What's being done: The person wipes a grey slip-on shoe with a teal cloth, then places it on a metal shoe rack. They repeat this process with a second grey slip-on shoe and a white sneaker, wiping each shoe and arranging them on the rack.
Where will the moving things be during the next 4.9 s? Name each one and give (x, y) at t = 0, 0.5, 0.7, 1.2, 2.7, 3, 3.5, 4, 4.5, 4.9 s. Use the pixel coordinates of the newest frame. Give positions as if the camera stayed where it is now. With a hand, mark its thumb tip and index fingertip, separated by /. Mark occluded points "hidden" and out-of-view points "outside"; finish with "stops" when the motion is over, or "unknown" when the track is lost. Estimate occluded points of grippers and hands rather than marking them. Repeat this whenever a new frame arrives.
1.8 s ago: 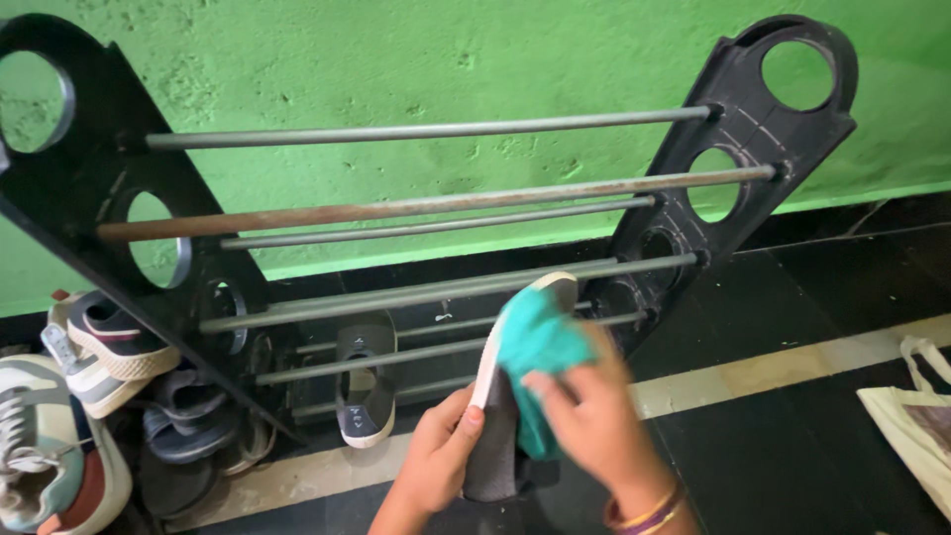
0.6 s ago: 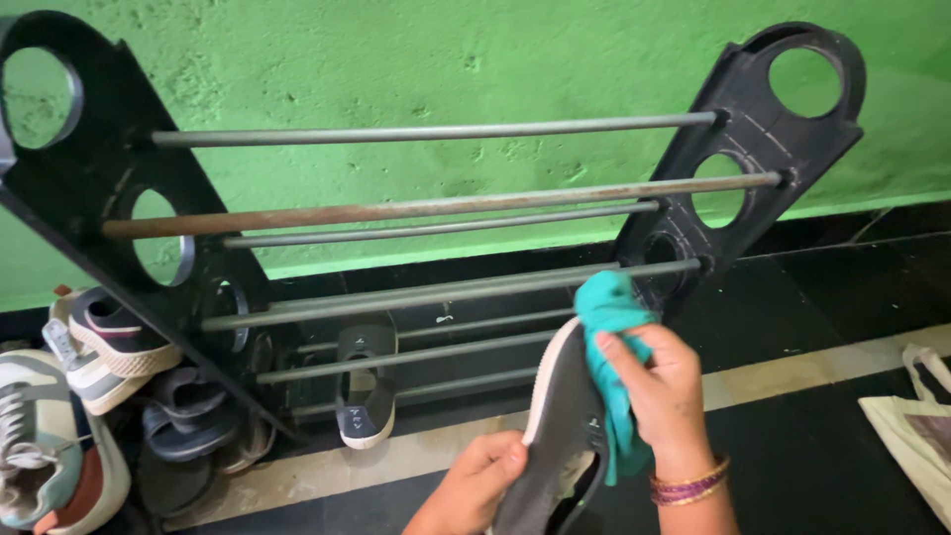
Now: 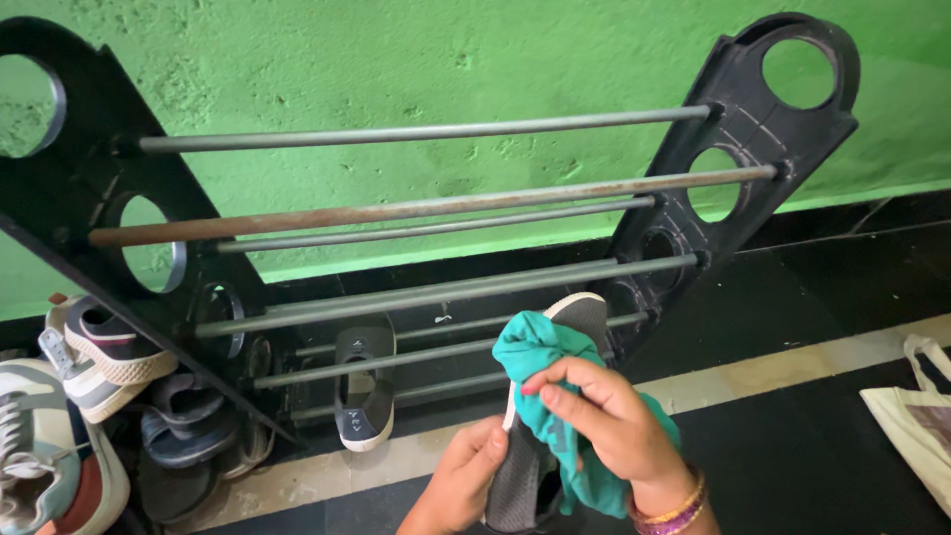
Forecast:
grey slip-on shoe: (538, 424) (518, 400) (522, 409) (524, 384) (470, 368) (476, 369) (478, 366) (480, 365) (506, 371) (513, 390)
teal cloth: (562, 383) (504, 364) (513, 335) (519, 379) (608, 418) (612, 360) (599, 359) (595, 398) (588, 349) (557, 353)
left hand: (498, 435)/(532, 438) (476, 422)/(511, 405) (490, 431)/(523, 430) (477, 427)/(499, 400) (422, 422)/(459, 377) (429, 422)/(465, 378) (425, 422)/(465, 380) (419, 409)/(472, 380) (443, 411)/(490, 379) (453, 402)/(510, 393)
right hand: (543, 393)/(527, 393) (489, 429)/(474, 359) (542, 376)/(509, 325) (537, 431)/(491, 402) (594, 381)/(592, 335) (614, 349)/(653, 273) (609, 344)/(638, 274) (590, 372)/(585, 319) (604, 335)/(621, 281) (550, 374)/(562, 318)

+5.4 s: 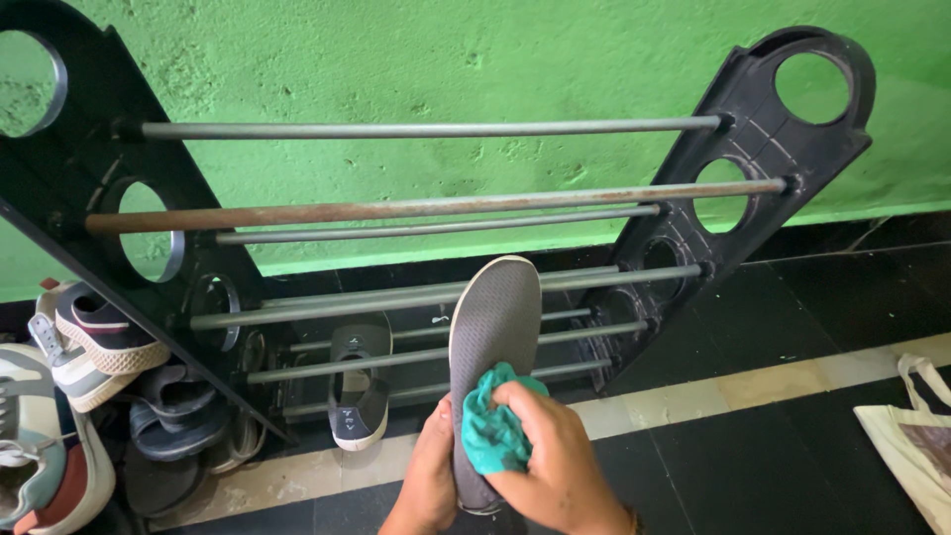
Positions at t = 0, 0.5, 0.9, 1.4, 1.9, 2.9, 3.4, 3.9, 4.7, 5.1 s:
grey slip-on shoe: (490, 372) (487, 364) (485, 361) (499, 385) (477, 375) (481, 359) (500, 383) (501, 365) (450, 323) (421, 338)
teal cloth: (496, 421) (500, 435) (514, 426) (563, 363) (541, 391) (570, 431) (551, 377) (564, 448) (497, 425) (507, 418)
left hand: (444, 408)/(481, 385) (452, 406)/(482, 389) (464, 405)/(481, 382) (447, 431)/(494, 387) (448, 431)/(503, 398) (434, 407)/(487, 383) (450, 401)/(514, 394) (462, 393)/(500, 378) (433, 393)/(398, 336) (425, 403)/(389, 353)
right hand: (480, 447)/(491, 405) (493, 476)/(501, 416) (507, 460)/(520, 410) (569, 378)/(568, 320) (538, 368)/(528, 338) (543, 393)/(534, 359) (549, 390)/(552, 331) (590, 437)/(554, 390) (497, 479)/(482, 426) (511, 464)/(501, 425)

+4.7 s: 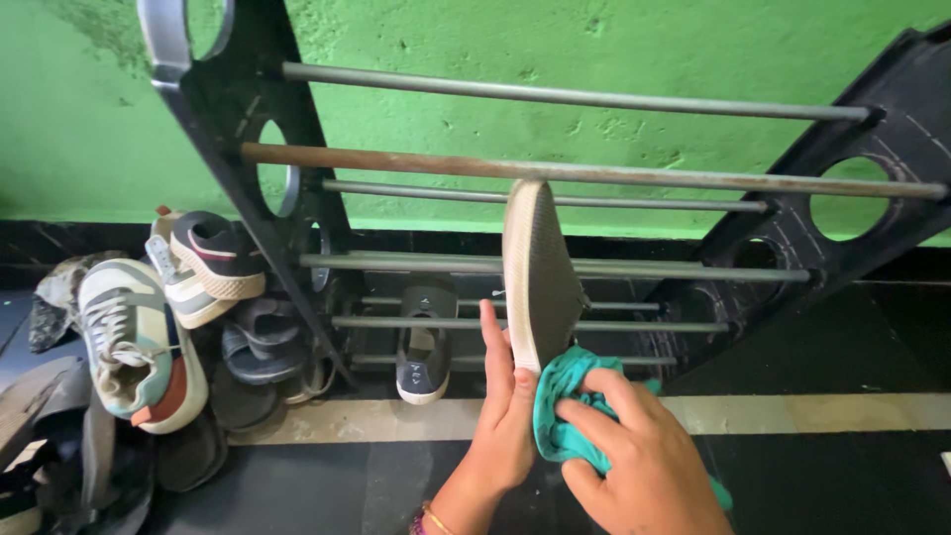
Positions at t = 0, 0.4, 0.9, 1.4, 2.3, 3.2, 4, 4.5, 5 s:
grey slip-on shoe: (542, 297) (509, 309) (526, 326) (587, 302) (697, 216) (669, 218) stops
teal cloth: (580, 404) (590, 399) (626, 386) (640, 399) (747, 363) (652, 367) (734, 349) (692, 335) (697, 353)
left hand: (521, 362)/(486, 304) (510, 372)/(473, 320) (500, 367)/(533, 332) (545, 310)/(581, 294) (701, 232)/(666, 182) (671, 210)/(654, 181) (675, 211)/(661, 191) (672, 216)/(659, 195) (673, 215)/(661, 199)
right hand: (575, 457)/(564, 402) (590, 444)/(582, 404) (642, 383)/(652, 345) (660, 350)/(651, 318) (784, 325)/(804, 289) (662, 347)/(682, 324) (739, 326)/(765, 317) (666, 325)/(708, 294) (720, 334)/(731, 323)

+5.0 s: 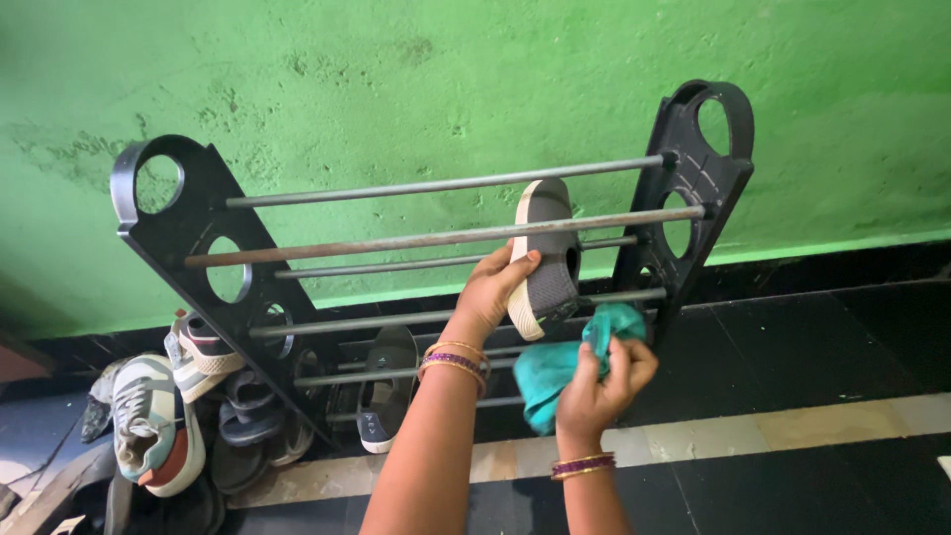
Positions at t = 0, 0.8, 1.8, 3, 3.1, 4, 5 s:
teal cloth: (572, 364) (546, 342) (549, 342) (552, 343) (548, 346) (551, 361) (604, 338)
right hand: (587, 346)/(598, 335) (534, 331)/(560, 307) (550, 328)/(566, 315) (552, 329)/(571, 310) (547, 329)/(568, 313) (554, 324)/(570, 311) (620, 320)/(646, 313)

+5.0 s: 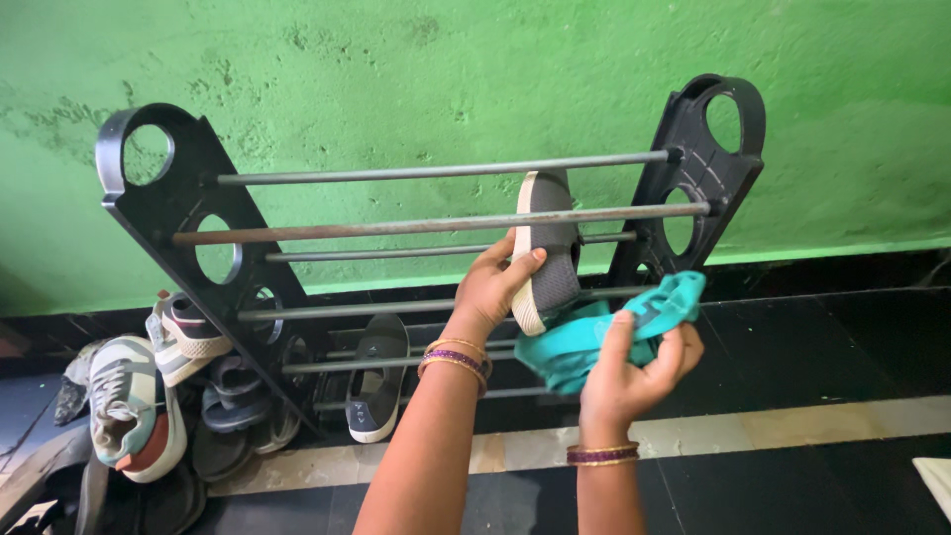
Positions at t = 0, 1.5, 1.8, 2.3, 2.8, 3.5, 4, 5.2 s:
grey slip-on shoe: (545, 250) (552, 249) (549, 248) (553, 253) (564, 262) (383, 420) (431, 445) (336, 360)
teal cloth: (606, 336) (544, 349) (563, 335) (604, 326) (596, 325) (421, 376) (503, 373) (433, 459)
left hand: (540, 253)/(527, 228) (541, 254)/(527, 228) (541, 260)/(523, 232) (551, 273)/(534, 228) (571, 296)/(535, 247) (376, 440)/(371, 399) (407, 475)/(425, 400) (331, 369)/(321, 366)
right hand: (623, 317)/(649, 311) (525, 354)/(538, 336) (552, 346)/(563, 318) (606, 331)/(615, 295) (587, 325)/(638, 287) (419, 412)/(430, 380) (498, 360)/(508, 339) (415, 445)/(404, 421)

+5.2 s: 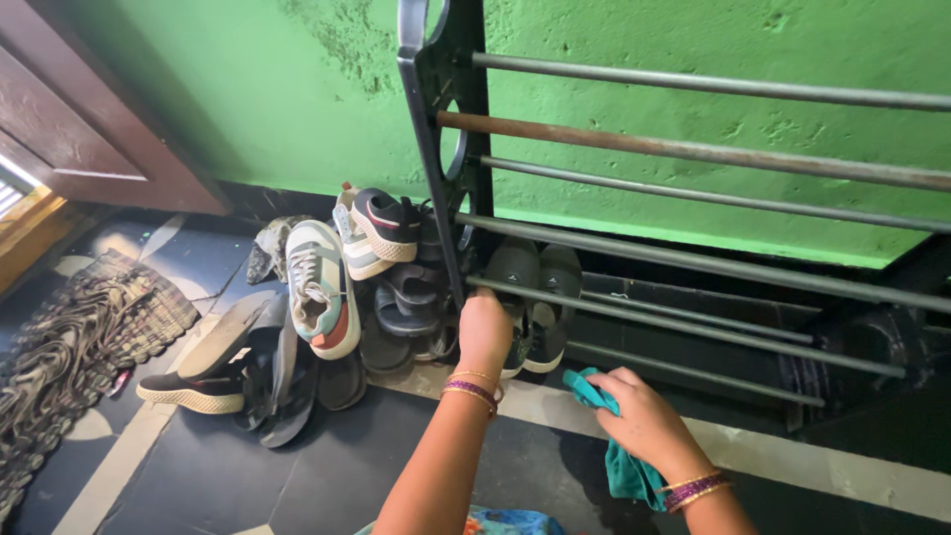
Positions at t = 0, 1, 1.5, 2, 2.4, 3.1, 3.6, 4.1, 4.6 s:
grey slip-on shoe: (508, 294) (499, 304) (500, 302) (503, 297) (508, 289) (534, 309) (520, 310) (513, 306) (471, 314)
teal cloth: (617, 431) (662, 407) (654, 408) (656, 406) (655, 405) (676, 419) (658, 421) (658, 417) (589, 405)
left hand: (504, 303)/(491, 297) (509, 332)/(515, 314) (495, 387)/(529, 318) (501, 359)/(512, 318) (508, 336)/(515, 322) (574, 368)/(570, 332) (579, 365)/(549, 343) (575, 364)/(544, 326) (471, 332)/(450, 289)
right hand: (598, 410)/(586, 380) (657, 395)/(647, 356) (653, 394)/(642, 351) (655, 395)/(645, 351) (652, 392)/(645, 346) (686, 392)/(677, 356) (663, 391)/(658, 358) (660, 388)/(655, 355) (586, 387)/(585, 349)

